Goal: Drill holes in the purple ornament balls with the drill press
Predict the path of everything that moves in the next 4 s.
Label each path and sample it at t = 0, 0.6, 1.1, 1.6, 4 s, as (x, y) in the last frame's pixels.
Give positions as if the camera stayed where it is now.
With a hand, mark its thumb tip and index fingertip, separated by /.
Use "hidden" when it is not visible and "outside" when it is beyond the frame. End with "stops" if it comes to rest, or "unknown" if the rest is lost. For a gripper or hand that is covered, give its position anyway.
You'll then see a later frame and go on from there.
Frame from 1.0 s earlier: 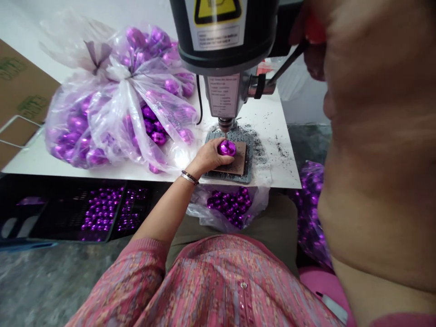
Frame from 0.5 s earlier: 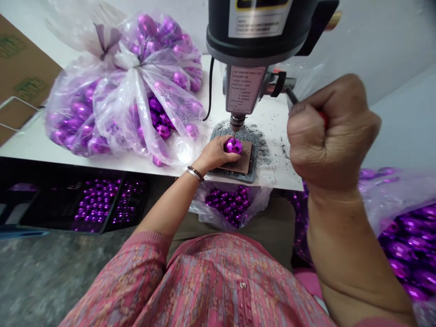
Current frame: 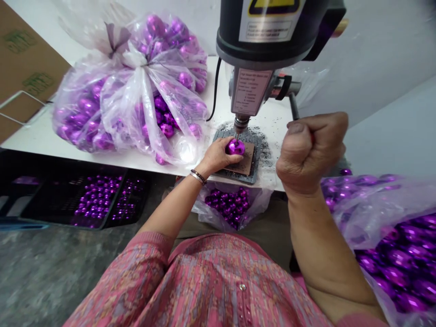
drill press feed lever with red knob: (298, 127) (343, 60) (339, 71) (339, 74) (318, 123)
shiny purple ornament ball: (236, 148) (227, 158) hidden hidden hidden
shiny purple ornament ball: (195, 131) (195, 131) (187, 130) (180, 129) hidden
left hand: (239, 158)/(237, 141) (233, 172)/(231, 155) (181, 137)/(185, 134) (193, 130)/(190, 124) unknown
right hand: (299, 127)/(287, 131) outside/(364, 34) outside/(358, 60) outside/(364, 67) (304, 112)/(298, 125)

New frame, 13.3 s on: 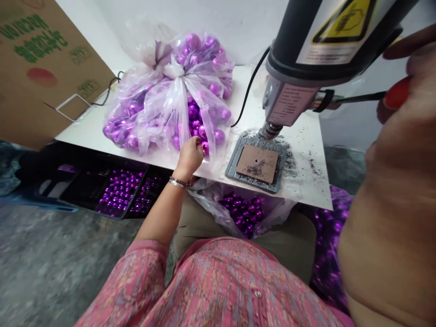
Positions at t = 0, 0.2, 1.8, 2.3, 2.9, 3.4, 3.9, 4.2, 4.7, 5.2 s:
drill press feed lever with red knob: hidden (398, 97) hidden hidden (359, 144) (324, 155) (405, 83) (399, 93) (396, 98) (394, 96)
shiny purple ornament ball: (204, 148) (205, 144) (256, 155) (259, 155) (259, 155) (259, 156) (249, 187) hidden hidden hidden
shiny purple ornament ball: hidden hidden (205, 151) (205, 151) (205, 151) (205, 151) (205, 151) (205, 151) (202, 148) (223, 151)
left hand: (203, 146)/(206, 142) (208, 149)/(208, 144) (258, 165)/(258, 147) (262, 166)/(258, 156) (262, 165)/(260, 155) (262, 166)/(260, 151) (250, 201)/(255, 177) (207, 152)/(211, 147) (209, 155)/(201, 139) (226, 156)/(225, 143)

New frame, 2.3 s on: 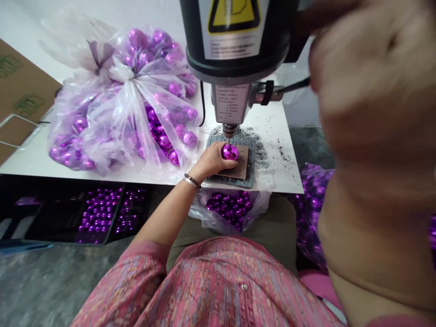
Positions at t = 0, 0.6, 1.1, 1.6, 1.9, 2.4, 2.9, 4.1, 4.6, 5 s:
drill press feed lever with red knob: hidden (298, 138) (273, 152) (328, 70) (325, 81) (323, 86) (316, 87) (328, 47) (323, 49) (299, 101)
shiny purple ornament ball: (230, 153) (230, 153) (231, 154) (224, 188) hidden hidden hidden hidden hidden hidden
shiny purple ornament ball: (174, 158) (174, 158) (174, 158) (174, 158) (174, 159) (169, 156) (195, 155) (222, 150) (225, 153) (229, 153)
left hand: (234, 163)/(229, 154) (235, 162)/(231, 152) (235, 163)/(231, 148) (227, 202)/(229, 177) (176, 160)/(181, 153) (178, 163)/(168, 147) (198, 159)/(196, 146) (229, 153)/(227, 147) (230, 162)/(227, 146) (235, 163)/(230, 147)

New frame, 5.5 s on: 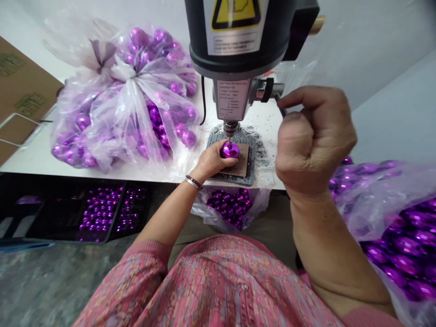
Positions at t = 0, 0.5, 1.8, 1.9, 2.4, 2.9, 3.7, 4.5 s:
drill press feed lever with red knob: (285, 116) (270, 150) (321, 81) (321, 80) (314, 78) (313, 79) (315, 80) (287, 118)
shiny purple ornament ball: hidden hidden hidden (176, 142) (206, 159) (213, 157) (226, 150) (230, 150)
left hand: (235, 161)/(232, 147) (235, 160)/(231, 144) (181, 144)/(186, 136) (181, 150)/(179, 136) (202, 160)/(212, 157) (216, 151)/(213, 147) (232, 158)/(228, 140) (236, 160)/(235, 147)
right hand: (293, 117)/(274, 106) (283, 137)/(265, 123) (338, 23)/(289, 35) (336, 23)/(287, 32) (333, 21)/(290, 48) (346, 10)/(290, 58) unknown

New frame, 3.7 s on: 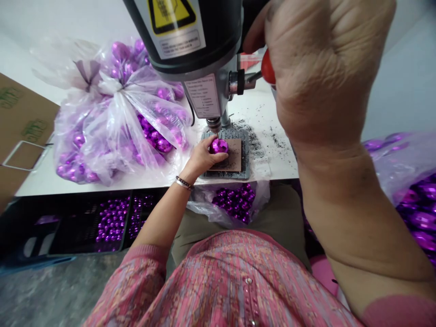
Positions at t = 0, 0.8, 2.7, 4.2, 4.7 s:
drill press feed lever with red knob: (268, 67) (259, 108) (284, 56) hidden hidden
left hand: (226, 155)/(220, 137) (230, 156)/(228, 143) (185, 147)/(189, 144) (226, 158)/(221, 139) (230, 155)/(224, 140)

